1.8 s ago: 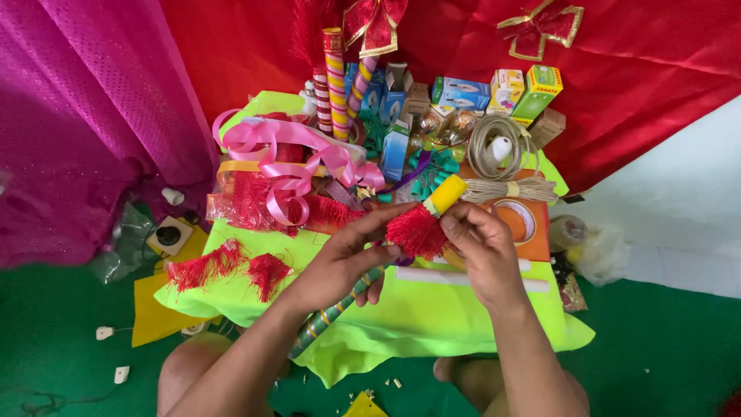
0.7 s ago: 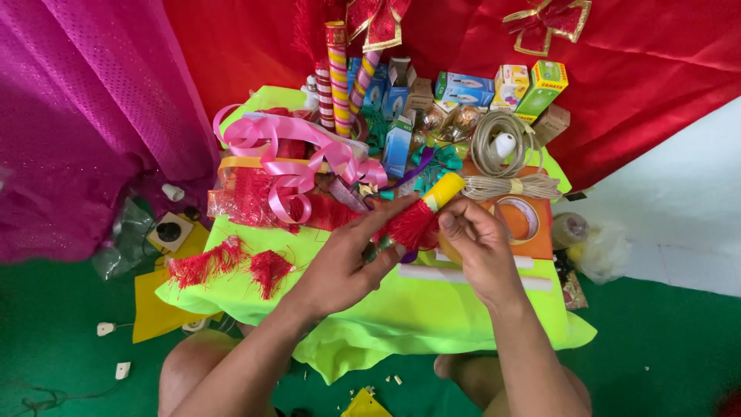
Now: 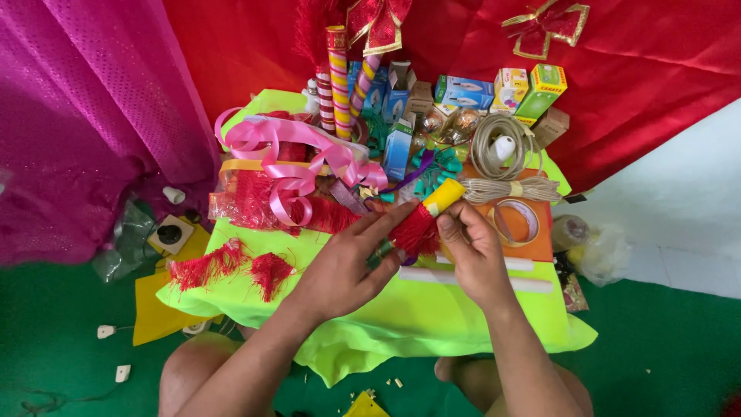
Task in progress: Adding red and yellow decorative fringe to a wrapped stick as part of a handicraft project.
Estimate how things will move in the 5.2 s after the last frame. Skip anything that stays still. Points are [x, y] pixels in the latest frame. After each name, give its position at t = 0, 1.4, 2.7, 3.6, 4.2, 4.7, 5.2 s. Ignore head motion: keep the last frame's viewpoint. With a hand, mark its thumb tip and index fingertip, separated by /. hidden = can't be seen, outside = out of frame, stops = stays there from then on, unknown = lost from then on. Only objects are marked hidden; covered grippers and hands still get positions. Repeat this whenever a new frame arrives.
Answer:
green and gold wrapped stick with yellow tip: [380, 257] [385, 264] [368, 274] [368, 262] [370, 266] [377, 259] [407, 292]
long red fringe strip: [415, 232] [416, 239] [405, 229] [402, 223] [401, 232] [428, 231] [442, 259]
left hand: [399, 260]/[416, 205] [419, 270]/[425, 208] [396, 253]/[404, 203] [391, 250]/[397, 198] [384, 266]/[395, 207] [405, 267]/[408, 209] [440, 312]/[457, 249]
right hand: [439, 216]/[432, 232] [442, 233]/[437, 213] [426, 245]/[432, 209] [417, 233]/[428, 210] [436, 224]/[433, 212] [473, 214]/[473, 203] [458, 233]/[468, 209]

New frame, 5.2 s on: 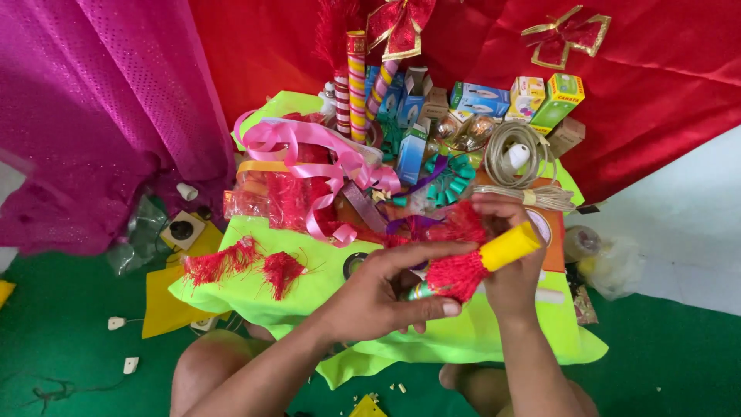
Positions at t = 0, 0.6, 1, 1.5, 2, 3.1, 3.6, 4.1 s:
green and gold wrapped stick with yellow tip: [419, 292] [435, 346] [426, 336] [428, 332] [427, 332] [426, 325] [412, 302] [355, 255]
long red fringe strip: [454, 261] [485, 348] [479, 334] [482, 332] [482, 331] [476, 322] [458, 286] [379, 191]
left hand: [452, 313]/[470, 251] [459, 386]/[507, 333] [456, 377]/[496, 318] [460, 370]/[500, 313] [460, 373]/[497, 314] [455, 357]/[491, 298] [445, 330]/[473, 264] [384, 220]/[381, 162]
right hand: [470, 236]/[481, 213] [340, 231]/[341, 210] [308, 244]/[311, 231] [322, 238]/[316, 228] [324, 235]/[325, 233] [341, 231]/[346, 233] [343, 230]/[342, 222] [614, 201]/[700, 187]

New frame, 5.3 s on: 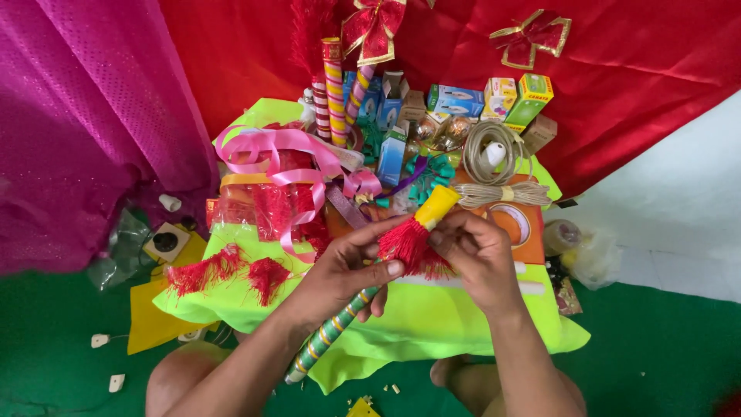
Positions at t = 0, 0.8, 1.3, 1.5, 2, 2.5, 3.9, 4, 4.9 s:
green and gold wrapped stick with yellow tip: [367, 292] [365, 282] [363, 286] [370, 279] [372, 271] [376, 270] [364, 292] [365, 293] [359, 283]
long red fringe strip: [411, 247] [407, 243] [411, 247] [410, 250] [406, 250] [408, 248] [403, 262] [405, 260] [403, 247]
left hand: [398, 270]/[407, 217] [396, 261]/[403, 211] [400, 264]/[406, 215] [405, 265]/[410, 213] [414, 272]/[418, 216] [409, 277]/[414, 217] [385, 249]/[405, 216] [388, 260]/[404, 221] [384, 256]/[394, 219]
right hand: [430, 239]/[431, 238] [428, 233]/[426, 242] [432, 236]/[429, 244] [433, 234]/[427, 242] [423, 233]/[422, 242] [426, 233]/[424, 235] [413, 253]/[413, 247] [420, 252]/[418, 246] [425, 239]/[420, 245]

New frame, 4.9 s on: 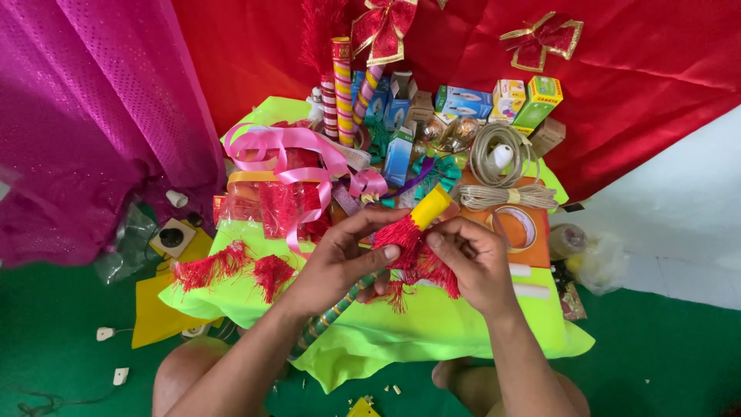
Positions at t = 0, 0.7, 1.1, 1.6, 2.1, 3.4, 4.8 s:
left hand: [391, 255]/[402, 219] [393, 253]/[399, 218] [396, 258]/[401, 222] [403, 259]/[405, 218] [404, 260]/[417, 228] [415, 266]/[425, 214] [398, 267]/[403, 220]
right hand: [432, 239]/[426, 245] [433, 239]/[428, 249] [431, 241]/[428, 249] [429, 236]/[425, 244] [417, 229]/[422, 243] [442, 234]/[436, 239] [425, 237]/[419, 244]

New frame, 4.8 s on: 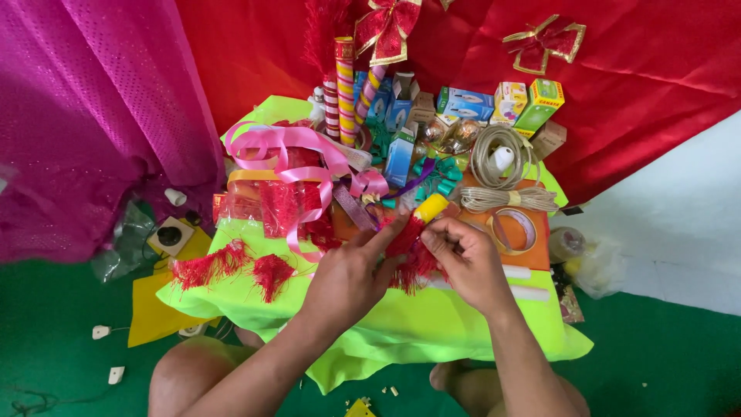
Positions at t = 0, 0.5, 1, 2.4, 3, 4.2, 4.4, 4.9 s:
green and gold wrapped stick with yellow tip: [368, 272] [382, 284] [381, 286] [373, 298] [378, 298] [373, 289] [369, 289] [360, 289]
left hand: [399, 266]/[405, 220] [408, 256]/[406, 205] [404, 255]/[411, 228] [382, 227]/[411, 220] [390, 229]/[419, 224] [404, 247]/[407, 235] [399, 244]/[405, 235] [391, 235]/[403, 237]
right hand: [426, 236]/[420, 243] [428, 230]/[433, 242] [425, 243]/[432, 252] [436, 240]/[436, 242] [432, 247]/[432, 240] [422, 254]/[427, 258] [426, 248]/[426, 255] [432, 242]/[422, 245]

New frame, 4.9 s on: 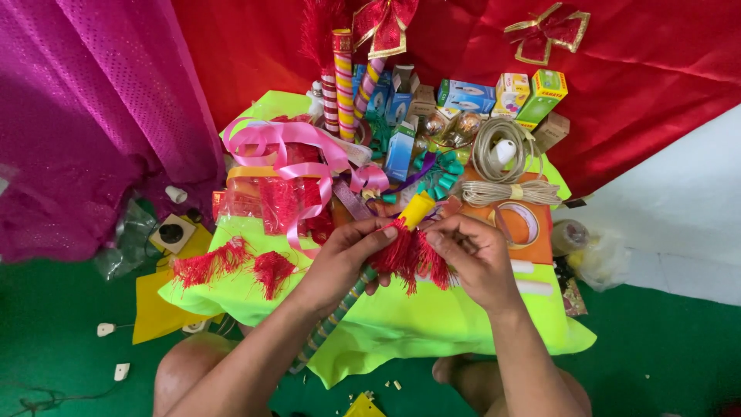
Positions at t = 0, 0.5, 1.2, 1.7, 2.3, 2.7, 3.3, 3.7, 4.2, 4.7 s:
long red fringe strip: [409, 253] [406, 250] [400, 238] [396, 238] [397, 238] [394, 239] [400, 242] stops
left hand: [391, 232]/[403, 234] [386, 229]/[397, 235] [379, 219]/[388, 228] [377, 218]/[387, 226] [384, 222]/[392, 230] [380, 222]/[392, 229] [384, 224]/[392, 234] [388, 227]/[395, 235] [390, 228]/[400, 237] [392, 229]/[403, 235]
right hand: [431, 239]/[422, 242] [430, 240]/[424, 239] [415, 238]/[415, 213] [418, 234]/[407, 217] [418, 232]/[418, 244] [421, 233]/[418, 240] [413, 236]/[410, 219] [420, 227]/[414, 224] [413, 231]/[411, 241] [419, 229]/[415, 234]

